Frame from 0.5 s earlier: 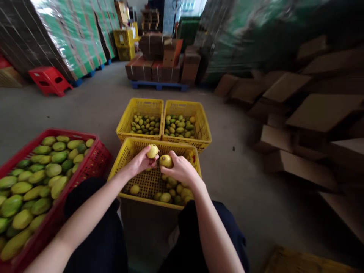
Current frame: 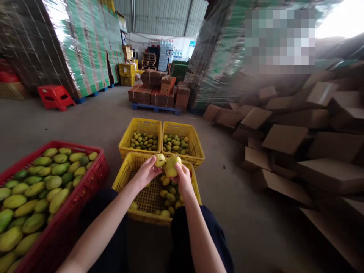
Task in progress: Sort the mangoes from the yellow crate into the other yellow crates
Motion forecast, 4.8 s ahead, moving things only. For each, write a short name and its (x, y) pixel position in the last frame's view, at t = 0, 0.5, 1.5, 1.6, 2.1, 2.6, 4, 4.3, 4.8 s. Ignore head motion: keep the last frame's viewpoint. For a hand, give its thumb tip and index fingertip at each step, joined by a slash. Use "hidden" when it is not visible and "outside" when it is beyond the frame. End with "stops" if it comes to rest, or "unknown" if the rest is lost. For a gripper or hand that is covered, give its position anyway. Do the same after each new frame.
small yellow mango: (159, 160) (158, 164) (158, 168) (158, 168) (157, 168) (158, 159) (159, 163) (152, 167) (151, 179)
larger yellow mango: (172, 167) (170, 170) (170, 171) (170, 171) (170, 171) (171, 164) hidden (172, 175) (167, 181)
left hand: (157, 156)/(162, 158) (160, 166)/(158, 159) (163, 177)/(157, 164) (163, 176)/(156, 164) (163, 176)/(156, 164) (155, 158)/(155, 156) (156, 159)/(156, 158) (150, 156)/(158, 161) (160, 175)/(160, 181)
right hand: (175, 162)/(170, 166) (158, 174)/(167, 167) (160, 174)/(168, 164) (160, 174)/(169, 164) (160, 174)/(168, 164) (167, 166)/(173, 162) unknown

